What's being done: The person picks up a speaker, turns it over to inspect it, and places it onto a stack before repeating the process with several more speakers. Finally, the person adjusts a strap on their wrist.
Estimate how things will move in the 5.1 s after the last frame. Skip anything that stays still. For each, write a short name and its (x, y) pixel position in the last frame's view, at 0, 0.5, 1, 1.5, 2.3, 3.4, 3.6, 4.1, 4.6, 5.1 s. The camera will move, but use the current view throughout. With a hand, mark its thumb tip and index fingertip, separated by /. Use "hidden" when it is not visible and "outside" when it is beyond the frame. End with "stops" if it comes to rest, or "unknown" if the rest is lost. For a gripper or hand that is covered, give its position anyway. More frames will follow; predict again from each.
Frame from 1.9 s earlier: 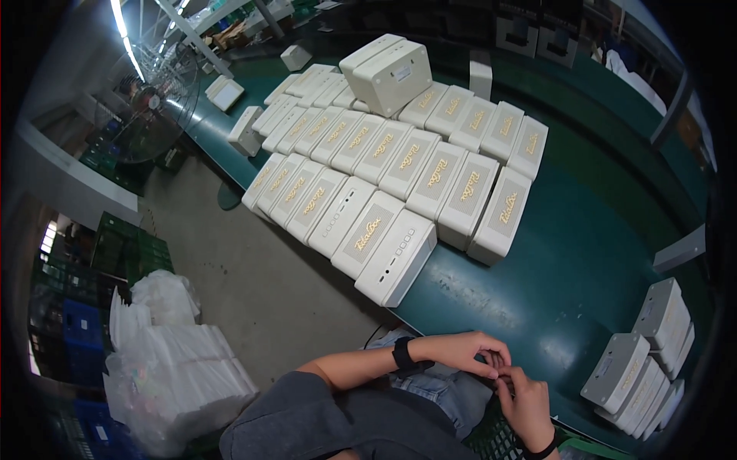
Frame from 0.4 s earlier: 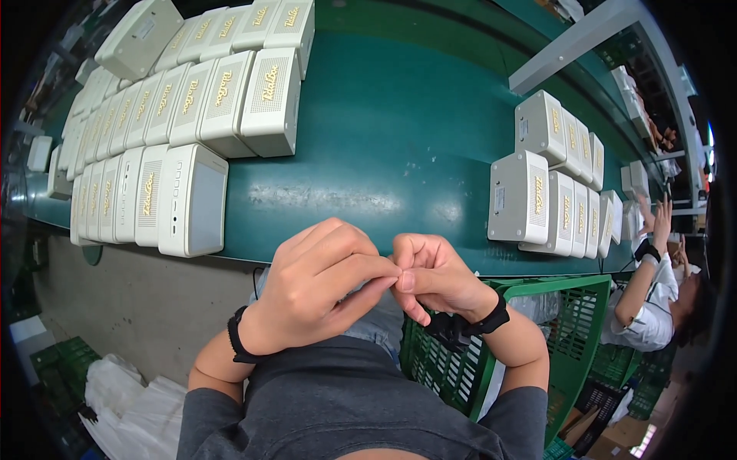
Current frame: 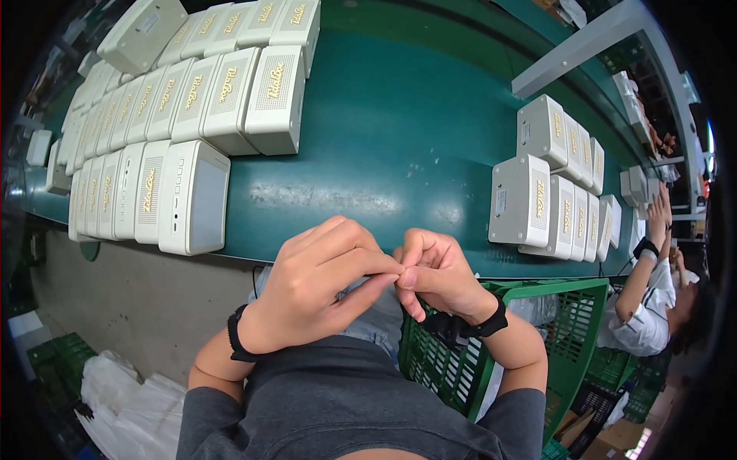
white speaker with gold logo: outside outside outside outside outside outside outside outside (405, 15) (467, 167)
left hand: (377, 276)/(389, 269) (374, 276)/(379, 269) (373, 281)/(378, 272) (379, 287)/(379, 281) (366, 251)/(368, 247) (302, 227)/(303, 230) (300, 236)/(297, 239) (311, 235)/(302, 241) (297, 236)/(290, 242) (288, 224)/(287, 237)
right hand: (402, 271)/(408, 273) (393, 275)/(405, 270) (396, 278)/(402, 273) (393, 285)/(401, 274) (392, 278)/(407, 269) (396, 104)/(397, 89) (380, 46)/(385, 31) outside (459, 28)/(439, 30) (516, 200)/(476, 170)

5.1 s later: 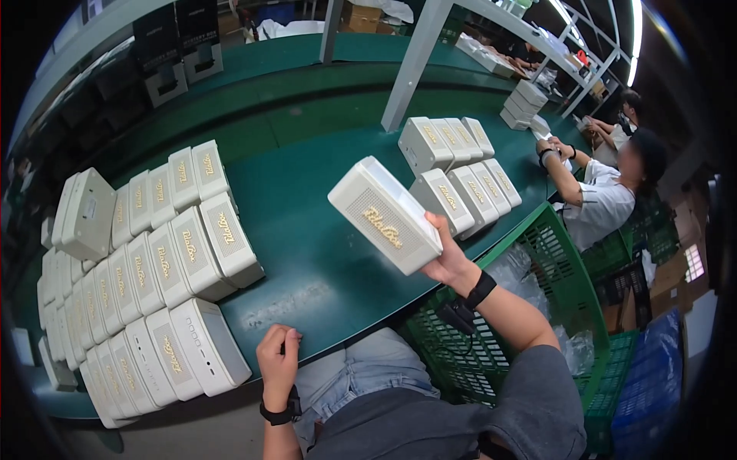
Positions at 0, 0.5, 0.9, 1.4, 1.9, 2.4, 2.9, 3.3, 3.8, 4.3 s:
white speaker with gold logo: (385, 215) (386, 234) (374, 250) (349, 279) (345, 306) (379, 320) (351, 311) (206, 357) (279, 382) (376, 375)
left hand: (289, 330)/(293, 340) (266, 326)/(280, 336) (260, 323)/(274, 334) (300, 314)/(274, 284) (333, 349)/(276, 298) (370, 358)/(334, 315) (386, 354)/(322, 298) (193, 385)/(196, 324) (240, 364)/(269, 318) (336, 335)/(369, 337)
right hand: (430, 211)/(393, 211) (419, 233)/(380, 241) (410, 242)/(372, 248) (385, 310)/(387, 263) (390, 334)/(391, 292) (387, 324)/(385, 281) (374, 337)/(390, 298) (393, 332)/(399, 296) (396, 359)/(394, 295) (420, 378)/(372, 331)

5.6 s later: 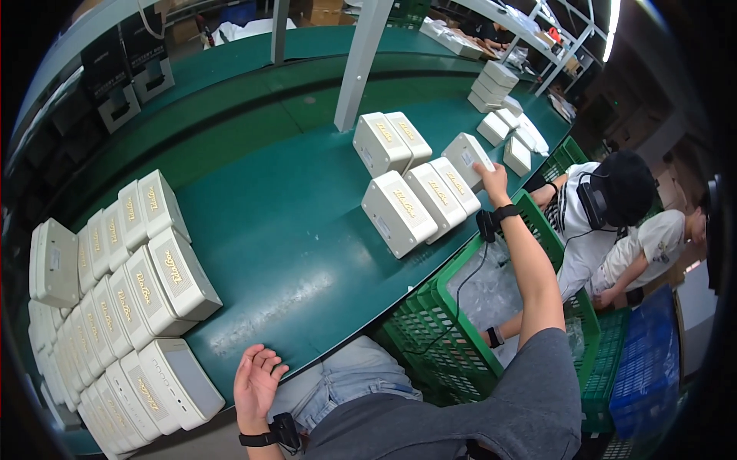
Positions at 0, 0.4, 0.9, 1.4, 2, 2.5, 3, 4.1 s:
white speaker with gold logo: (468, 161) (466, 160) (488, 135) (466, 158) (471, 163) stops
left hand: (247, 359)/(260, 347) (247, 358)/(261, 345) (246, 358)/(261, 345) (247, 359)/(262, 345) (257, 355)/(271, 339) (268, 338)/(280, 322) (272, 346)/(282, 347) (387, 375)/(383, 344)
right hand: (477, 163)/(490, 163) (471, 168)/(483, 163) (505, 151)/(486, 154) (481, 166)/(462, 175) (489, 168)/(480, 182) (369, 314)/(340, 300) (339, 376)/(330, 380) (306, 322)/(298, 317)

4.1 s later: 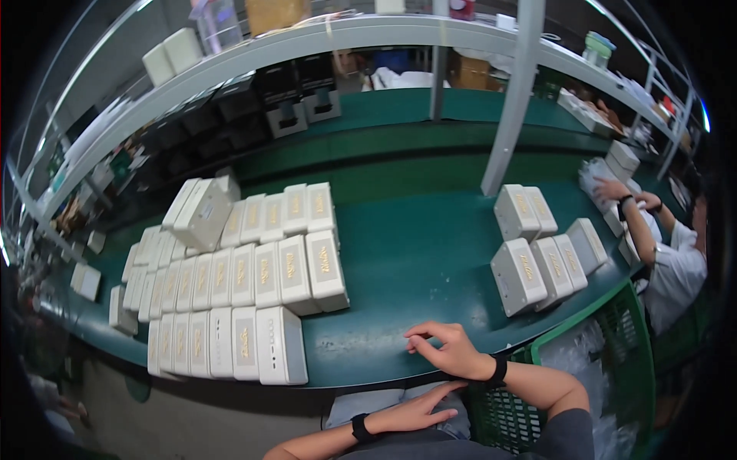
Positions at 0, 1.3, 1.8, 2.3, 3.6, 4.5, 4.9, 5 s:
left hand: (457, 413)/(465, 387) (453, 435)/(456, 436) (455, 439)/(452, 433) (454, 413)/(447, 422) (462, 409)/(455, 414) (458, 427)/(456, 433) (467, 432)/(466, 440) (468, 428)/(467, 434)
right hand: (416, 339)/(411, 333) (443, 386)/(435, 377) (451, 389)/(444, 380) (441, 399)/(445, 385) (462, 389)/(470, 368) (456, 427)/(460, 409) (461, 441)/(460, 422) (457, 435)/(449, 424)

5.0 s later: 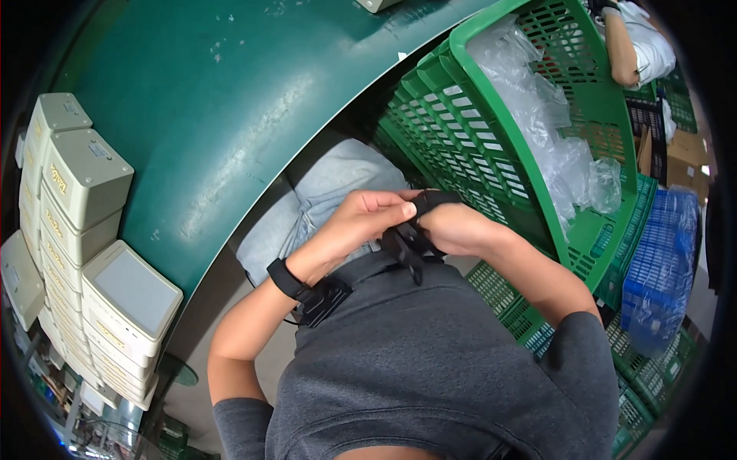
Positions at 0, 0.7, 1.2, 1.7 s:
left hand: (411, 209)/(415, 217) (374, 222)/(359, 230) (281, 255)/(278, 273) (275, 271)/(253, 252)
right hand: (402, 218)/(382, 202) (419, 240)/(386, 213) (325, 243)/(300, 214) (312, 226)/(288, 215)

